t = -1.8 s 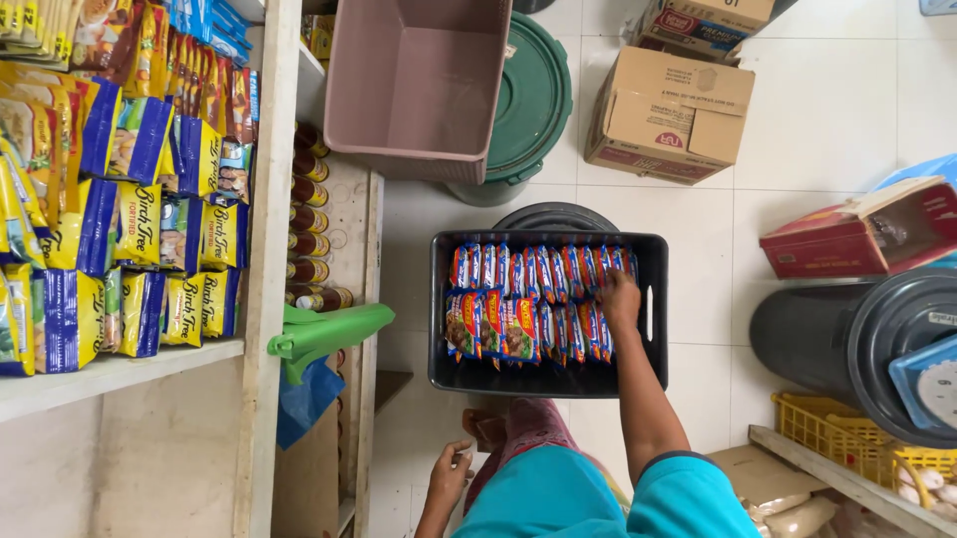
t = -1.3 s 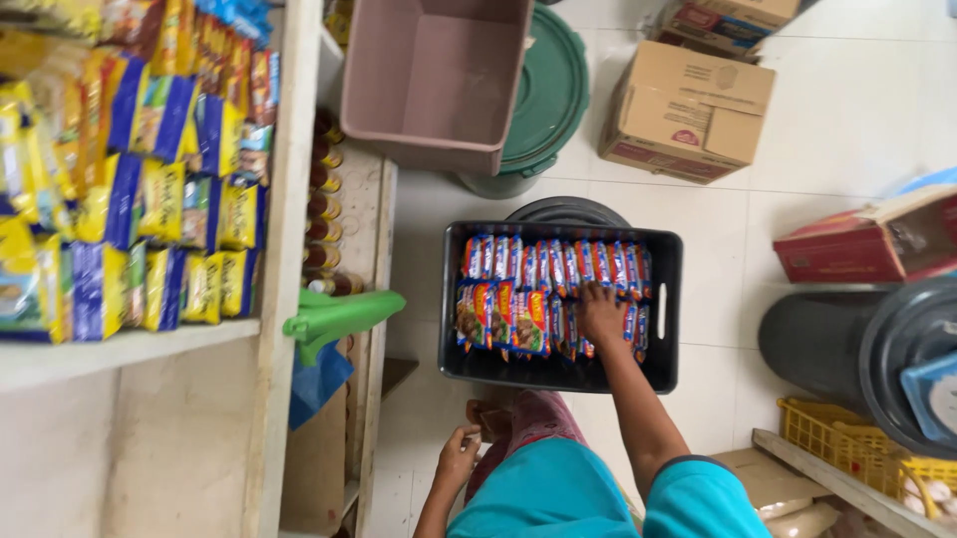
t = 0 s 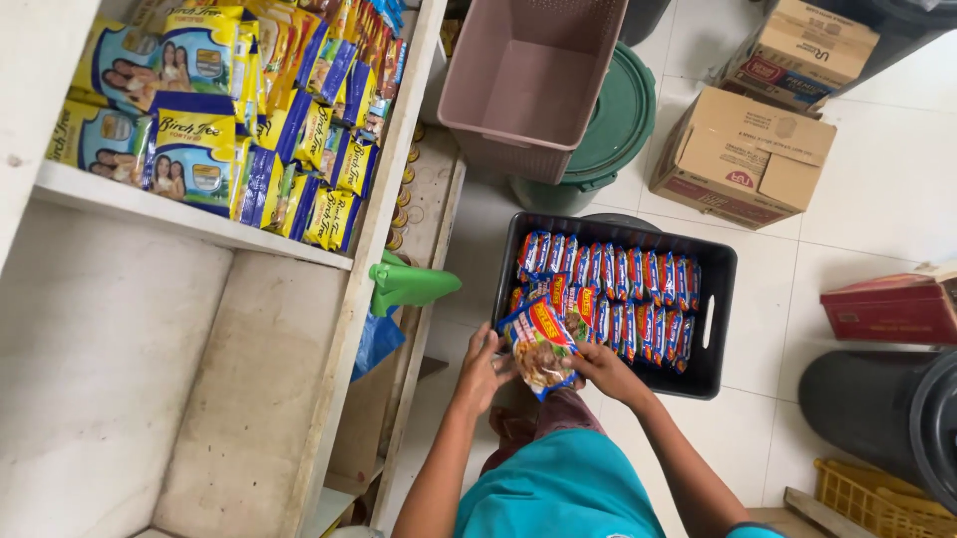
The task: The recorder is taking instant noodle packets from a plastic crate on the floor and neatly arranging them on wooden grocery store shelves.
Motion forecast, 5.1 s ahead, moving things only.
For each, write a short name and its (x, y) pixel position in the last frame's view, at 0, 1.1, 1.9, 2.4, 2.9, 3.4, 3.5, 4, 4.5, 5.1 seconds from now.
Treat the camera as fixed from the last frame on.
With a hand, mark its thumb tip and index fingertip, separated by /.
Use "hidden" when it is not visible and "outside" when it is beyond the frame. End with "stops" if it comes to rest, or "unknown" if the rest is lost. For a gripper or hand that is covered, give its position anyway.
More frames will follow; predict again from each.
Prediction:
blue instant noodle packet: (540, 347) (580, 351) (557, 360) (569, 330) (560, 335) (434, 309) (390, 338) hidden outside outside
left hand: (492, 335)/(489, 325) (550, 330)/(543, 339) (522, 333)/(519, 342) (524, 321)/(520, 332) (507, 334)/(503, 342) (269, 419)/(283, 414) (138, 502)/(149, 467) unknown
right hand: (564, 357)/(568, 367) (613, 337)/(618, 326) (594, 333)/(597, 344) (625, 302)/(617, 318) (613, 308)/(613, 311) (483, 317)/(510, 240) (447, 381)/(442, 307) unknown

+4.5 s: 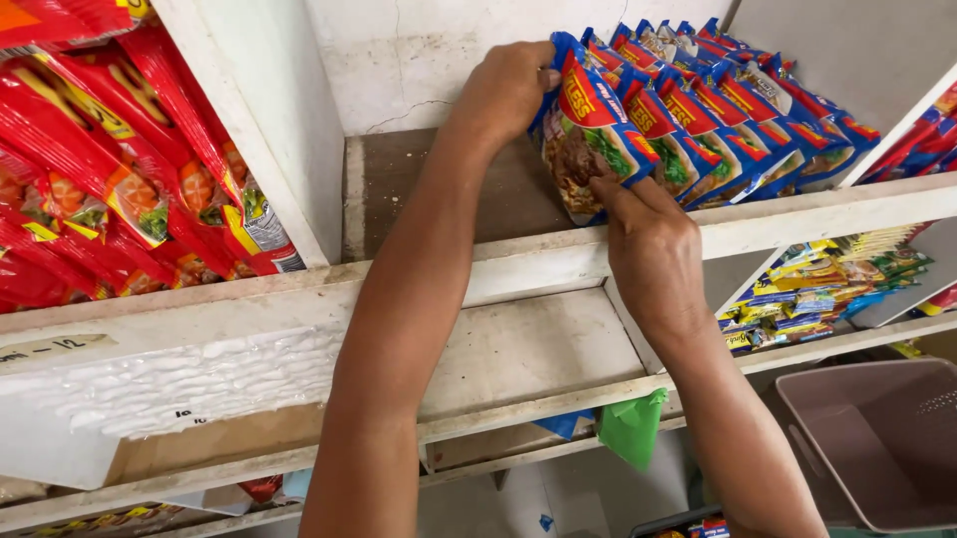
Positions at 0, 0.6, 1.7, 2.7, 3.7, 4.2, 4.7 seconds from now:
blue instant noodle packet: (589, 134) (619, 150) (621, 154) (614, 167) stops
left hand: (558, 74)/(551, 68) (587, 171)/(588, 123) (588, 178)/(562, 167) (613, 151)/(610, 112) (610, 152)/(614, 107) stops
right hand: (613, 206)/(596, 179) (644, 216)/(628, 198) (657, 224)/(666, 214) (847, 149)/(859, 128) (826, 148)/(829, 149) (870, 155)/(874, 144) (871, 152)/(891, 150)

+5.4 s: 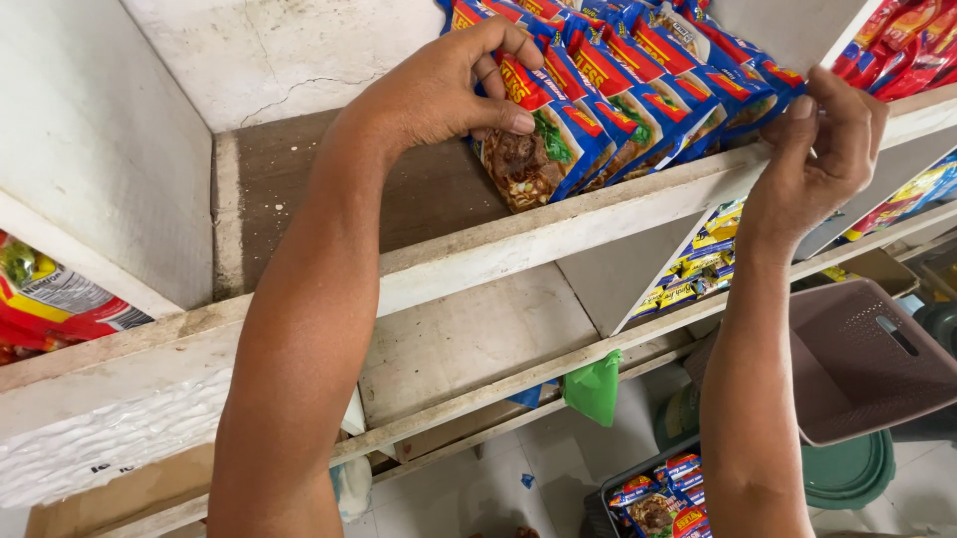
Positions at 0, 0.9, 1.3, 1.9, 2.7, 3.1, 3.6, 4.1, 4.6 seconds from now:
left hand: (530, 130)/(532, 70) (529, 128)/(529, 69) (531, 127)/(530, 70) (530, 128)/(531, 67) (513, 143)/(499, 53) (512, 149)/(495, 75) (526, 55)/(495, 66) (652, 217)/(603, 205) (657, 508)/(657, 509)
right hand: (809, 95)/(815, 74) (768, 89)/(771, 91) (788, 90)/(780, 88) (708, 108)/(721, 92) (610, 160)/(606, 139) (625, 156)/(616, 120) (555, 361)/(541, 349) (551, 536)/(549, 533) outside

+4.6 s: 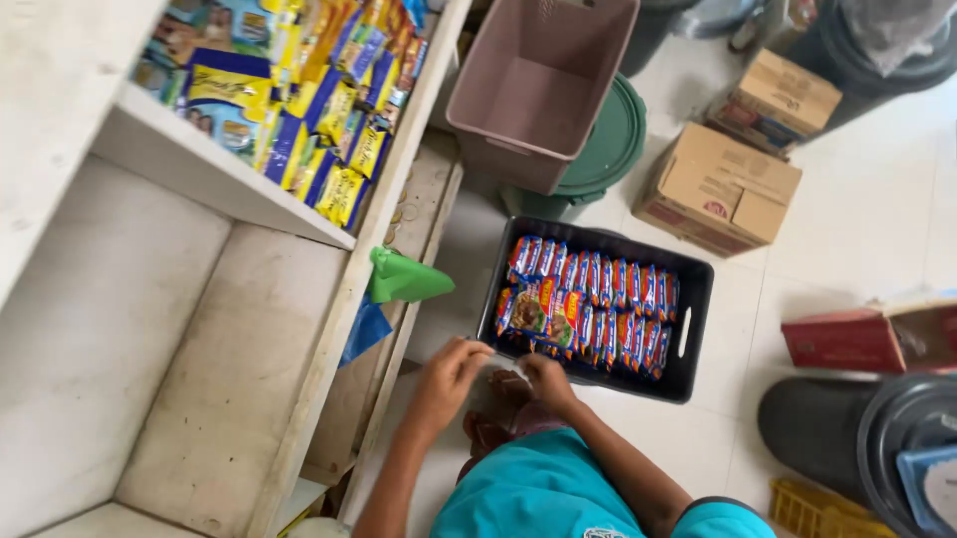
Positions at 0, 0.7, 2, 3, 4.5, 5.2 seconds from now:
blue instant noodle packet: (531, 306) (542, 295) (459, 361) (440, 391) outside outside
left hand: (483, 355)/(485, 352) (524, 400)/(525, 386) (451, 368)/(441, 355) (399, 373)/(407, 367) outside outside
right hand: (525, 373)/(519, 366) (549, 307)/(560, 308) (506, 324)/(505, 331) (475, 327)/(471, 338) unknown

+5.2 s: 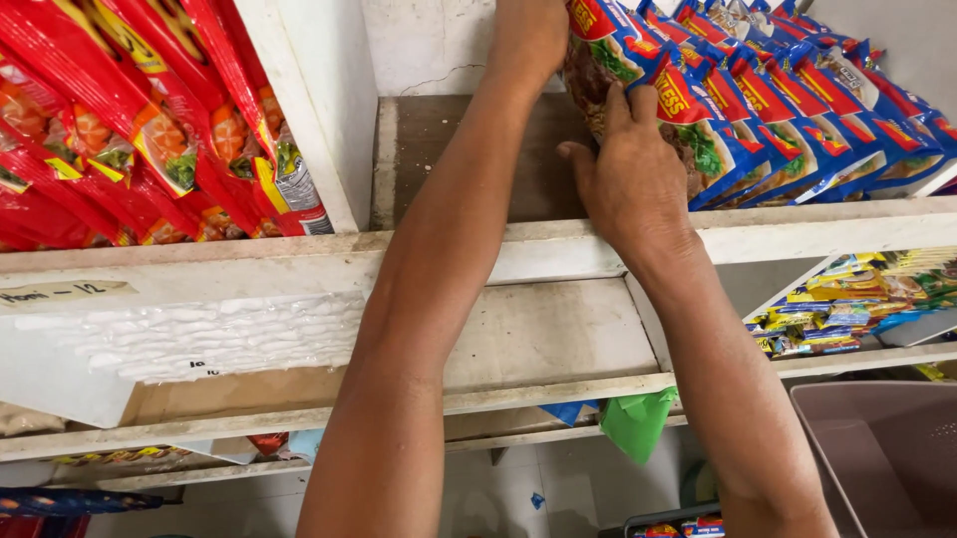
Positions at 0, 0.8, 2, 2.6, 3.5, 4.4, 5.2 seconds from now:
left hand: outside/(559, 2) (611, 101)/(598, 71) (573, 58)/(574, 58) (571, 67)/(580, 60) (607, 143)/(595, 42) (612, 169)/(597, 13) (615, 166)/(596, 19)
right hand: (566, 150)/(616, 89) (550, 168)/(583, 123) (561, 154)/(589, 123) (555, 157)/(576, 131) (582, 157)/(584, 145) (786, 153)/(843, 118) (775, 186)/(821, 143)

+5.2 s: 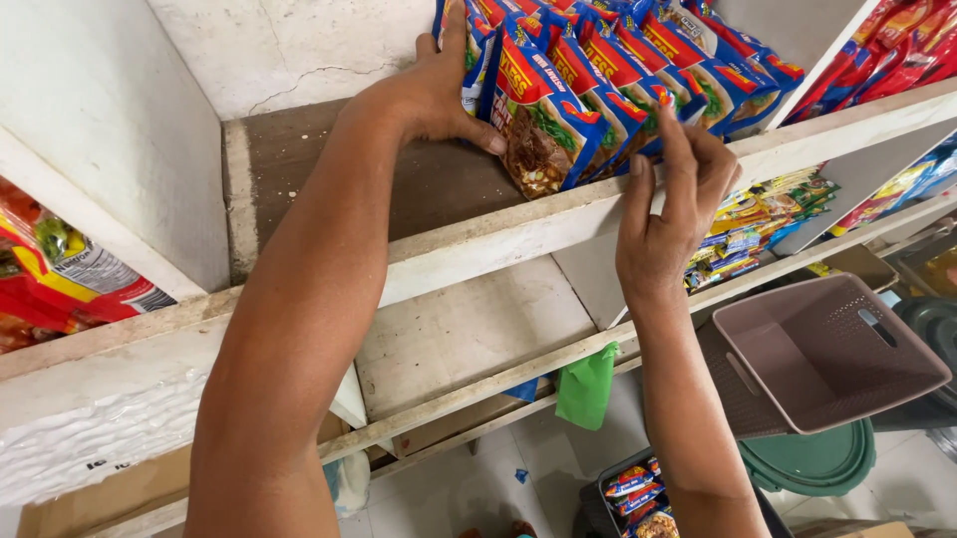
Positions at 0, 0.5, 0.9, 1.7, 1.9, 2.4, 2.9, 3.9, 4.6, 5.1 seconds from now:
blue instant noodle packet: (470, 52) (474, 54) (477, 56) (463, 72) (465, 73) (467, 73) (483, 65) (481, 63) (474, 64) (476, 49)
left hand: (499, 155)/(449, 3) (504, 161)/(453, 7) (506, 160)/(455, 7) (488, 168)/(438, 13) (487, 168)/(441, 15) (487, 166)/(447, 11) (501, 158)/(456, 3) (508, 146)/(460, 2) (507, 135)/(447, 1) (513, 144)/(448, 16)
right hand: (644, 157)/(674, 111) (757, 107)/(800, 74) (747, 105)/(753, 92) (769, 112)/(765, 102) (775, 105)/(758, 99) (765, 104)/(755, 117) (774, 100)/(772, 104) (646, 116)/(642, 112) (572, 215)/(582, 169) (566, 212)/(584, 190)

